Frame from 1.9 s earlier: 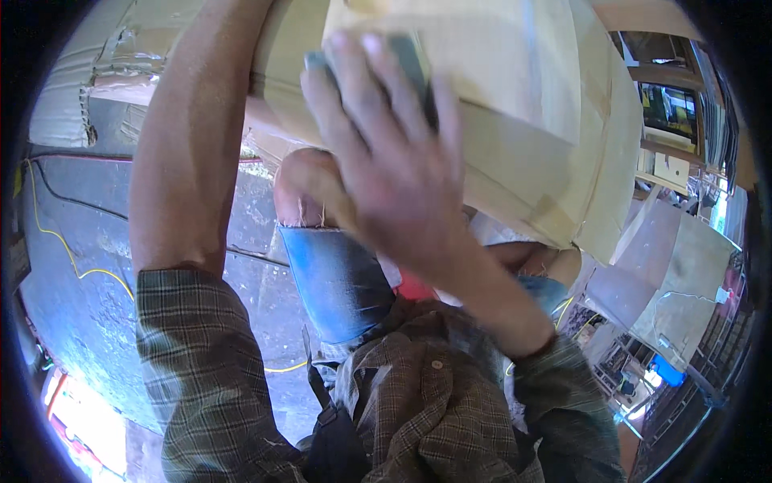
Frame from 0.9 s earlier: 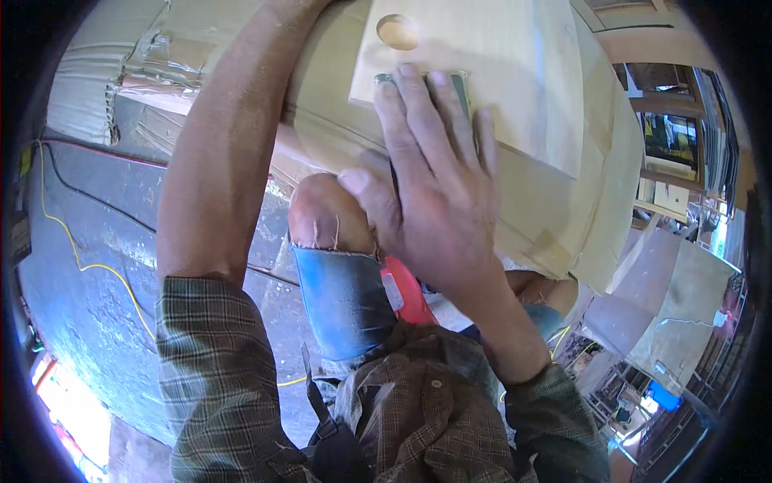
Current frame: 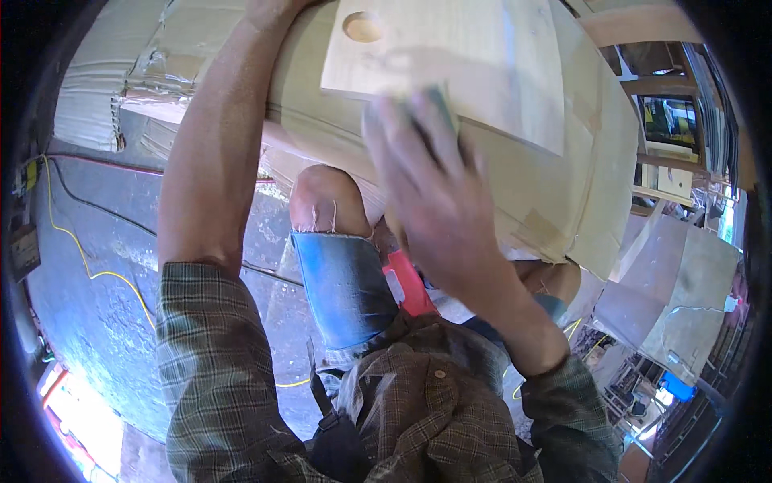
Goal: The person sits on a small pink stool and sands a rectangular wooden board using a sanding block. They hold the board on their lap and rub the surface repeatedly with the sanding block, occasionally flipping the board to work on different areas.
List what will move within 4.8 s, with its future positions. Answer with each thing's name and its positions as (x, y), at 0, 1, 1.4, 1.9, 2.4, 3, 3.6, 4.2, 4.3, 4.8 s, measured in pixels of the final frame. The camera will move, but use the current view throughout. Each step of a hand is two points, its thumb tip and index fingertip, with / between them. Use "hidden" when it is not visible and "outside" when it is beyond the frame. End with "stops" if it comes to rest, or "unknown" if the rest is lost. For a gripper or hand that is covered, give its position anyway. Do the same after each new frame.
rectangular wooden board: (446, 30) (458, 48) (489, 74) (498, 43) (506, 53) (497, 52) (492, 66) (537, 95) stops
gray-green sanding block: (416, 130) (552, 161) (543, 165) (530, 170) outside (532, 136) outside (539, 173) (521, 162) (465, 135)
left hand: outside outside (444, 16)/outside outside (473, 12)/outside (449, 7)/outside outside (548, 206)/(570, 160) (531, 206)/(555, 161) (454, 186)/(483, 146)
right hand: (379, 188)/(380, 121) (513, 191)/(539, 146) outside (482, 236)/(509, 155) outside (494, 196)/(510, 124) outside (604, 147)/(576, 109) (590, 148)/(566, 115) (534, 203)/(536, 169)

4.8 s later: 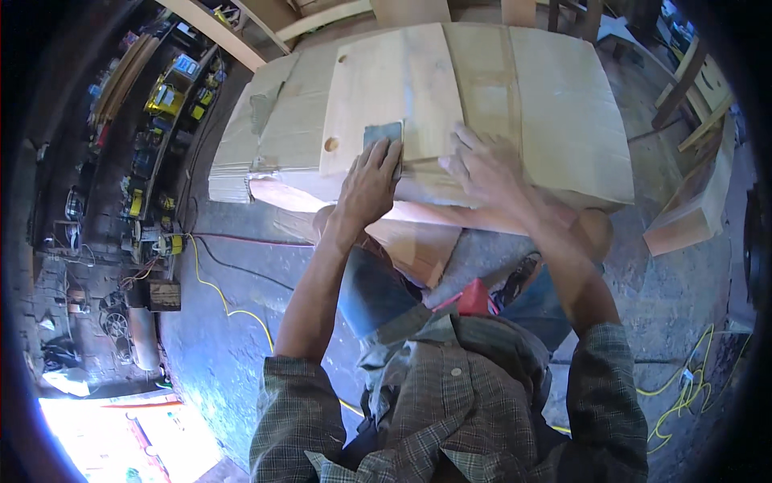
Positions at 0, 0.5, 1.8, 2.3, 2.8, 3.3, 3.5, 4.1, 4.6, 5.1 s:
rectangular wooden board: (388, 91) (396, 91) (389, 91) (392, 93) (398, 95) (395, 96) (393, 99) (389, 106) (388, 111) (382, 93)
gray-green sanding block: (382, 145) (363, 116) (352, 67) (345, 72) (344, 131) (344, 127) (339, 168) (333, 134) (334, 142) (341, 105)
left hand: (399, 175)/(400, 146) (382, 138)/(358, 111) (371, 75)/(344, 67) (366, 78)/(339, 67) (362, 144)/(340, 119) (368, 142)/(341, 116) (364, 200)/(336, 155) (341, 155)/(332, 129) (342, 168)/(331, 141) (350, 133)/(341, 109)
right hand: (447, 158)/(455, 140) (408, 96)/(410, 74) (404, 103)/(403, 81) (405, 101)/(405, 79) (408, 99)/(408, 78) (409, 98)/(407, 75) (409, 97)/(409, 75) (411, 95)/(406, 75) (411, 95)/(405, 76) (403, 106)/(403, 79)

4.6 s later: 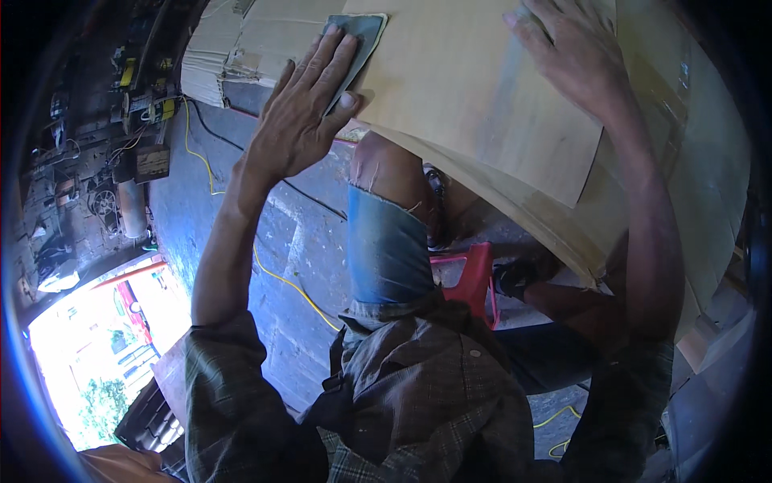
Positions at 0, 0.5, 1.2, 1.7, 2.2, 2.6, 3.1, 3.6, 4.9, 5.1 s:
rectangular wooden board: (476, 42) (472, 13) (495, 5) (490, 14) (488, 12) (484, 13) (479, 12) (481, 6) (500, 2) (522, 20)
gray-green sanding block: (350, 54) outside outside outside outside outside outside outside outside outside
left hand: (353, 109)/(345, 49) (385, 38)/outside (461, 3)/outside outside outside outside outside outside outside (571, 6)/outside
right hand: (527, 25)/outside (501, 31)/outside (503, 35)/outside (502, 37)/outside (500, 35)/outside (497, 34)/outside (499, 33)/outside (501, 33)/outside outside (624, 6)/outside

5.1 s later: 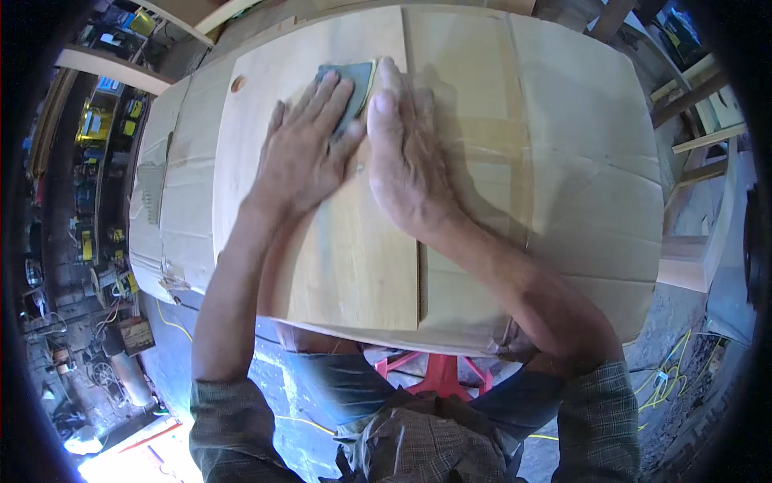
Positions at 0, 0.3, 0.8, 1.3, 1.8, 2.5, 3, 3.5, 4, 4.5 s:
rectangular wooden board: (326, 169) (297, 171) (302, 152) (298, 168) (298, 168) (298, 168) (298, 168) (298, 168) (298, 168) (303, 148)
gray-green sanding block: (344, 97) (325, 44) (351, 163) (351, 154) (352, 49) (370, 198) (354, 159) (403, 413) (402, 423) (374, 326)
left hand: (364, 113)/(346, 70) (354, 72)/(332, 44) (374, 199)/(354, 143) (368, 200)/(350, 141) (379, 80)/(373, 57) (403, 238)/(384, 166) (397, 191)/(377, 134) (399, 435)/(397, 418) (372, 422)/(387, 414) (210, 206)/(202, 193)
right hand: (378, 98)/(398, 65) (351, 106)/(367, 70) (393, 92)/(400, 65) (437, 39)/(424, 27) (429, 43)/(421, 35) (464, 32)/(433, 39) (466, 24)/(423, 27) (495, 132)/(440, 110) (431, 438)/(407, 395) (388, 347)/(359, 320)

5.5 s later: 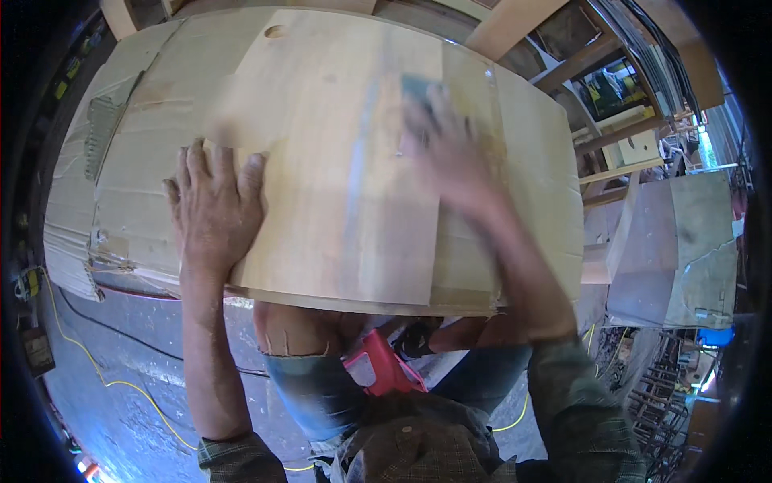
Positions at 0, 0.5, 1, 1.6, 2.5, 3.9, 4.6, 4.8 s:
rectangular wooden board: (335, 151) (330, 152) (331, 150) (335, 148) (330, 151) (324, 157) (327, 169) (320, 152)
gray-green sanding block: (422, 103) (403, 68) (410, 263) (421, 54) (408, 111) (379, 100) (351, 246) (344, 296)
left hand: (255, 159)/(221, 123) (254, 163)/(221, 125) (257, 161)/(221, 125) (255, 167)/(221, 128) (254, 160)/(218, 127) (268, 150)/(235, 123) (267, 147)/(242, 127) (266, 145)/(241, 128)
right hand: (404, 149)/(413, 103) (382, 90)/(400, 55) (392, 303)/(395, 240) (380, 71)/(401, 44) (380, 150)/(391, 101) (353, 135)/(376, 80) (359, 71)/(375, 49) (338, 324)/(332, 255)

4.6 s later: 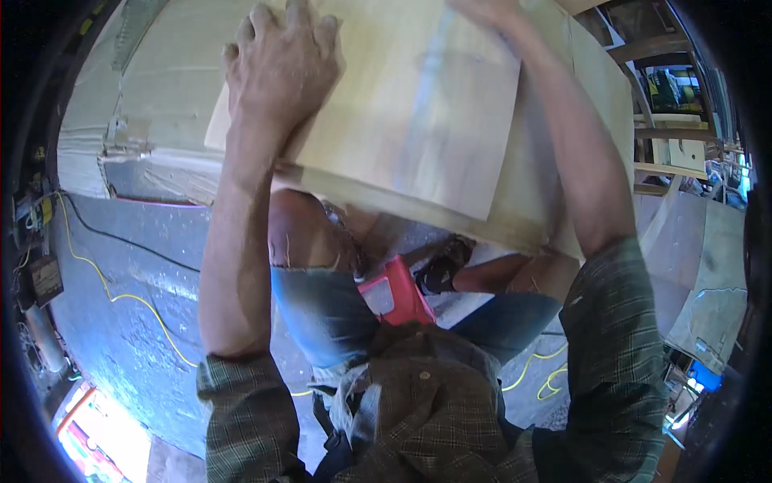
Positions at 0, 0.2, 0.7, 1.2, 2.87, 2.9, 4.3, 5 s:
rectangular wooden board: (386, 66) (383, 47) (390, 65) (383, 45) (396, 41) (396, 41) (390, 41) (367, 62)
gray-green sanding block: (409, 140) (391, 194) (493, 186) (579, 185) (534, 189) (546, 172) (387, 38) outside
left hand: (327, 28)/(299, 10) (328, 23)/(301, 6) (339, 23)/(315, 10) (200, 55)/(212, 40) (330, 161)/(319, 123) (360, 184)/(362, 151) (335, 25)/outside (307, 33)/(276, 7)
right hand: outside (379, 226)/(385, 147) outside (603, 213)/(587, 186) (579, 200)/(563, 175) (582, 191)/(571, 165) (384, 78)/(384, 33) (338, 0)/outside

